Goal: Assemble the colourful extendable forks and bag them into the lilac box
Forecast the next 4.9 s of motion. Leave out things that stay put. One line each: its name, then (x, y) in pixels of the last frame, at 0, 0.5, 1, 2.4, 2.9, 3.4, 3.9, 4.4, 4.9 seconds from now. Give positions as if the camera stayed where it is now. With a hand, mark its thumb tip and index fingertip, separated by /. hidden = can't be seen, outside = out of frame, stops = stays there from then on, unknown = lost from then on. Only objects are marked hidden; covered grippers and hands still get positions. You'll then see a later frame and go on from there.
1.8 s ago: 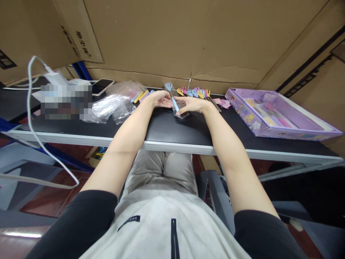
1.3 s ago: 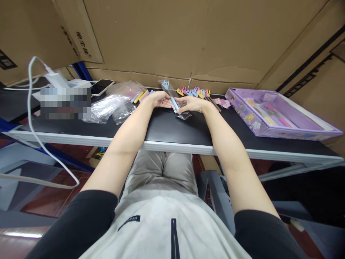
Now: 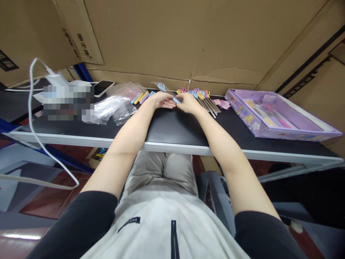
blue fork in clear bag: (169, 94) (176, 93) (199, 72) (271, 115) (267, 115) (262, 115) stops
left hand: (172, 98)/(176, 99) (169, 101)/(171, 100) (170, 102)/(171, 104) (170, 103)/(170, 103) (170, 103)/(170, 102) (171, 103)/(170, 102) (170, 106)/(170, 107) (147, 89)/(148, 89) (154, 101)/(155, 96)
right hand: (174, 106)/(172, 100) (183, 102)/(178, 98) (213, 85)/(208, 81) (277, 125)/(276, 115) unknown

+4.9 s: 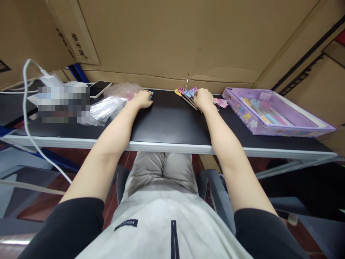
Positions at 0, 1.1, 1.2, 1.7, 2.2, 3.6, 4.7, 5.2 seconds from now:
blue-headed extendable metal fork: hidden hidden hidden (195, 100) (194, 99) (189, 87) (195, 85) (195, 86)
light blue handle sleeve: (151, 95) (154, 96) (154, 96) (154, 96) (154, 96) (157, 101) (167, 100) (167, 99)
left hand: (151, 101)/(152, 96) (152, 102)/(154, 99) (152, 102)/(154, 99) (152, 102)/(154, 100) (152, 102)/(154, 100) (156, 101)/(158, 101) (170, 101)/(170, 100) (170, 101)/(170, 100)
right hand: (195, 96)/(194, 96) (200, 101)/(198, 101) (198, 103)/(196, 103) (194, 104)/(196, 102) (193, 101)/(197, 100) (184, 88)/(185, 93) (188, 74)/(190, 85) (188, 75)/(189, 86)

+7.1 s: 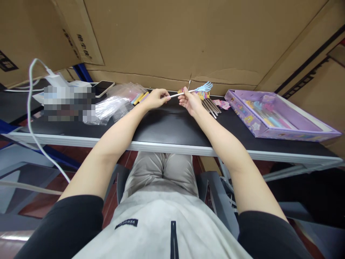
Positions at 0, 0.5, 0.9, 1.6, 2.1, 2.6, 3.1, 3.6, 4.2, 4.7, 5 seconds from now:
blue-headed extendable metal fork: (190, 92) (195, 89) (193, 89) (193, 89) (191, 89) (188, 90) (188, 89) (188, 90) (187, 92) (186, 92) (178, 94)
left hand: (170, 99)/(168, 100) (163, 99)/(164, 99) (161, 99)/(161, 98) (161, 99)/(162, 98) (159, 97)/(161, 95) (154, 95)/(154, 93) (153, 94)/(154, 93) (153, 94)/(154, 95) (157, 97)/(158, 99) (159, 98)/(160, 98) (163, 100)/(164, 100)
right hand: (180, 80)/(183, 92) (192, 75)/(193, 87) (199, 76)/(197, 85) (198, 77)/(197, 87) (195, 80)/(195, 87) (193, 80)/(192, 88) (192, 81)/(194, 87) (193, 80)/(194, 89) (186, 81)/(190, 91) (186, 80)/(189, 92) (175, 85)/(181, 94)

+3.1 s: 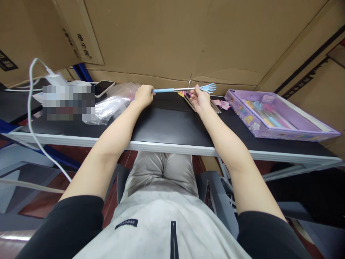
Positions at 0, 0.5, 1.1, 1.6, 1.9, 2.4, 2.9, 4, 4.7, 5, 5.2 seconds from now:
blue-headed extendable metal fork: (188, 89) (188, 90) (187, 92) (186, 92) (178, 94) (177, 93) (177, 92) (180, 90) (179, 91) (180, 88) (181, 84)
left hand: (153, 94)/(154, 93) (153, 94)/(154, 95) (157, 96)/(158, 99) (159, 98)/(160, 98) (163, 100)/(164, 99) (165, 98)/(167, 99) (165, 97)/(167, 97) (169, 96)/(169, 96) (167, 97)/(168, 96) (166, 91)/(168, 91) (165, 87)/(167, 88)
right hand: (193, 80)/(194, 87) (193, 80)/(194, 89) (186, 80)/(190, 91) (186, 80)/(189, 92) (175, 84)/(181, 94) (178, 83)/(183, 91) (177, 87)/(182, 92) (178, 82)/(184, 88) (179, 83)/(184, 89) (179, 79)/(184, 86) (182, 76)/(186, 84)

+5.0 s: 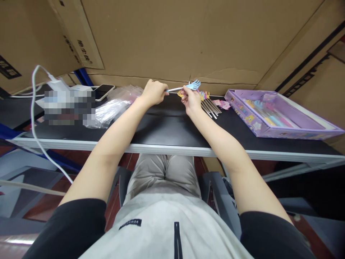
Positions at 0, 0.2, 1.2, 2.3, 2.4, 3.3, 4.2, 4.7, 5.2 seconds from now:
light blue handle sleeve: (164, 91) (163, 87) (134, 87) (136, 91) (136, 92) (148, 93) (164, 98) (160, 93) (138, 89)
left hand: (166, 93)/(168, 93) (165, 89)/(167, 90) (137, 87)/(139, 89) (139, 93)/(141, 93) (140, 95)/(141, 94) (150, 96)/(152, 99) (167, 100)/(166, 101) (162, 96)/(162, 100) (142, 91)/(145, 91)
right hand: (179, 81)/(183, 87) (182, 77)/(185, 86) (211, 74)/(209, 83) (219, 77)/(221, 86) (219, 75)/(221, 86) (204, 76)/(207, 86) (177, 84)/(184, 95) unknown

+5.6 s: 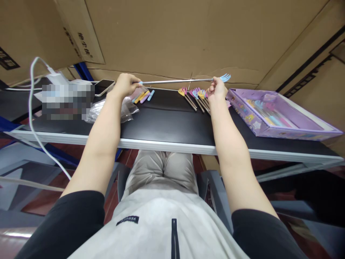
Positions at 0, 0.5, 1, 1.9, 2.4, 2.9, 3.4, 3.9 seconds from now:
blue-headed extendable metal fork: (181, 81) (185, 82) (184, 84) (182, 86) (177, 90) (186, 82) (185, 84) (176, 92)
light blue handle sleeve: (138, 83) (132, 83) (132, 86) (156, 88) (162, 92) (139, 84) (133, 84) (162, 94)
left hand: (140, 86)/(143, 84) (135, 86)/(135, 84) (135, 88)/(138, 87) (158, 92)/(158, 95) (166, 95)/(166, 97) (140, 86)/(144, 85) (135, 87)/(139, 87) (165, 96)/(163, 100)
right hand: (214, 76)/(215, 82) (230, 80)/(231, 82) (234, 73)/(226, 84) (194, 77)/(199, 87) (177, 82)/(185, 91) (227, 75)/(227, 84) (227, 75)/(227, 85) (177, 86)/(183, 93)

